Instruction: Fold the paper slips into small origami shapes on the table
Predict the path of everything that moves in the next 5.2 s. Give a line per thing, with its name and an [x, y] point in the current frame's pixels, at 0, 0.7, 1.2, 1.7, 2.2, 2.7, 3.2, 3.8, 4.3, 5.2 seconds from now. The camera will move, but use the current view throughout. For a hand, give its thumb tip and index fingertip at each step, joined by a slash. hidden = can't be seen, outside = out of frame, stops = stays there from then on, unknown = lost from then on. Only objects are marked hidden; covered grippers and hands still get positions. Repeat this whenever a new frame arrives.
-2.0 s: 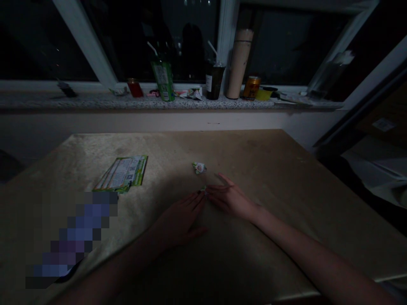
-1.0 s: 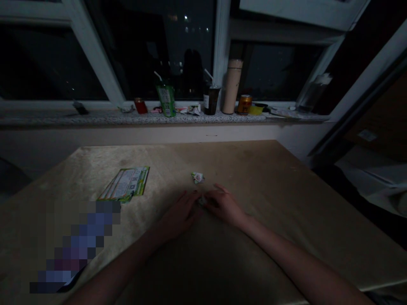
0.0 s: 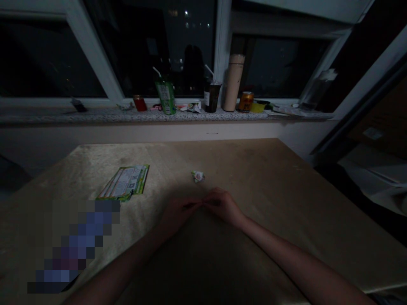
left hand: [200, 204]/[204, 203] [195, 199]/[198, 199] [191, 199]/[197, 193] [198, 213]/[198, 204] [200, 215]/[197, 207] [198, 214]/[194, 207] [198, 211]/[189, 208] [198, 206]/[191, 200] [200, 207]/[197, 196] [198, 203]/[198, 210]
right hand: [201, 204]/[202, 205] [205, 199]/[205, 202] [207, 199]/[205, 196] [205, 210]/[207, 204] [205, 213]/[206, 211] [204, 213]/[206, 211] [205, 210]/[209, 211] [204, 206]/[216, 204] [201, 210]/[206, 214] [201, 207]/[208, 210]

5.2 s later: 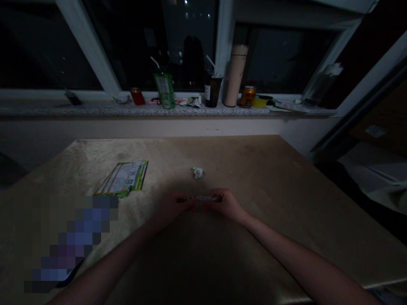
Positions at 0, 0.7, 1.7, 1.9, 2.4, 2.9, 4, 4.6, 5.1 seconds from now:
left hand: [197, 200]/[197, 207] [194, 199]/[199, 203] [201, 210]/[202, 211] [201, 207]/[201, 213] [200, 202]/[199, 212] [200, 204]/[200, 212] [199, 210]/[201, 208] [200, 202]/[203, 200] [197, 196]/[201, 195]
right hand: [201, 204]/[208, 207] [207, 195]/[207, 204] [202, 206]/[201, 196] [202, 205]/[198, 200] [202, 202]/[200, 206] [205, 204]/[203, 207] [203, 204]/[202, 208] [205, 198]/[206, 203] [203, 200]/[204, 203]

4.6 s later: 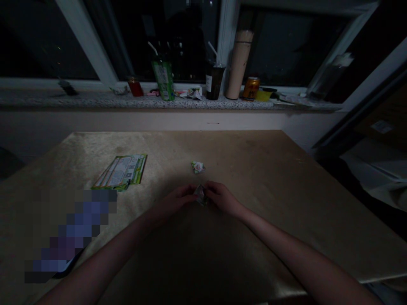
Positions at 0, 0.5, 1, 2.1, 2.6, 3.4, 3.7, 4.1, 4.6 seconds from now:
small folded green-and-white paper boat: [200, 195] [197, 193] [197, 192] [199, 189] [198, 188] [200, 189] [200, 188] [198, 186] [197, 189]
left hand: [199, 197]/[203, 194] [197, 191]/[201, 189] [196, 190]/[199, 190] [197, 190]/[199, 188] [199, 197]/[202, 185] [198, 192]/[203, 186] [206, 206]/[204, 186] [194, 191]/[198, 185] [192, 190]/[199, 187]
right hand: [205, 192]/[206, 197] [203, 194]/[203, 198] [202, 191]/[201, 196] [200, 195]/[198, 189] [200, 192]/[196, 188] [201, 192]/[197, 189] [203, 189]/[200, 188] [208, 190]/[201, 186] [202, 194]/[198, 192]

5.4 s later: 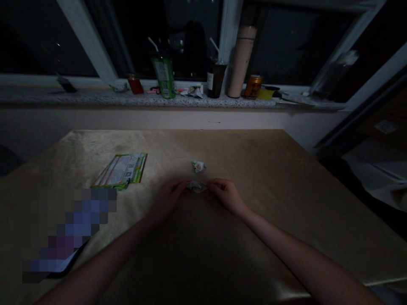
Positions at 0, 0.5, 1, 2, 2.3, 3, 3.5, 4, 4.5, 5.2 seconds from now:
small folded green-and-white paper boat: [198, 186] [198, 185] [203, 178] [212, 167] stops
green-and-white printed paper slip: [127, 168] [127, 168] [127, 168] [127, 168] [127, 168] [127, 168] [127, 168] [128, 172] [134, 180] [190, 196]
left hand: [189, 182]/[194, 183] [187, 182]/[193, 181] [185, 181]/[190, 179] [188, 184]/[191, 187] [188, 184]/[192, 187] [191, 196]/[196, 195] [145, 178]/[152, 169] [114, 177]/[122, 168] [118, 179]/[125, 171] [130, 175]/[137, 166]
right hand: [207, 184]/[203, 187] [209, 183]/[207, 186] [213, 174]/[214, 177] [231, 159]/[229, 162] [211, 177]/[215, 185] [204, 186]/[207, 190] [175, 185]/[178, 188] [139, 188]/[131, 174] [150, 187]/[147, 188] [207, 206]/[201, 206]

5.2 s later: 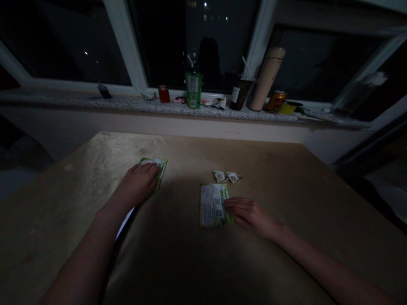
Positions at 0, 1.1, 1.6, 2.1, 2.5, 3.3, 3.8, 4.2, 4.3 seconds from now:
green-and-white printed paper slip: [215, 205] [231, 207] [230, 204] [228, 201] stops
left hand: [155, 178]/[161, 170] [219, 221]/[224, 212] [216, 213]/[223, 194] [219, 236]/[227, 212] stops
right hand: [232, 217]/[224, 216] [238, 219]/[236, 216] [233, 201]/[237, 204] [233, 197]/[237, 200] [236, 203]/[232, 196] [233, 214]/[227, 211] [233, 215]/[227, 211] [234, 221]/[226, 212] [235, 225]/[226, 213]

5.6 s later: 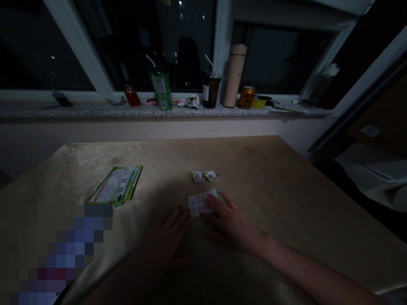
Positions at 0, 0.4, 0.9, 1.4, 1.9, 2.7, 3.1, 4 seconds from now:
green-and-white printed paper slip: [203, 202] [202, 202] [202, 198] [201, 198] [202, 198] [202, 199] [200, 206] [209, 213]
left hand: [192, 264]/[193, 220] [192, 254]/[190, 217] [196, 247]/[196, 212] [197, 252]/[196, 212] [196, 252]/[196, 212] [197, 253]/[193, 213] [193, 229]/[186, 201] [202, 229]/[201, 206]
right hand: [207, 236]/[201, 216] [210, 235]/[200, 214] [207, 232]/[197, 211] [211, 222]/[199, 209] [223, 214]/[209, 208] [226, 214]/[214, 211] [218, 232]/[209, 224] [219, 233]/[208, 216]

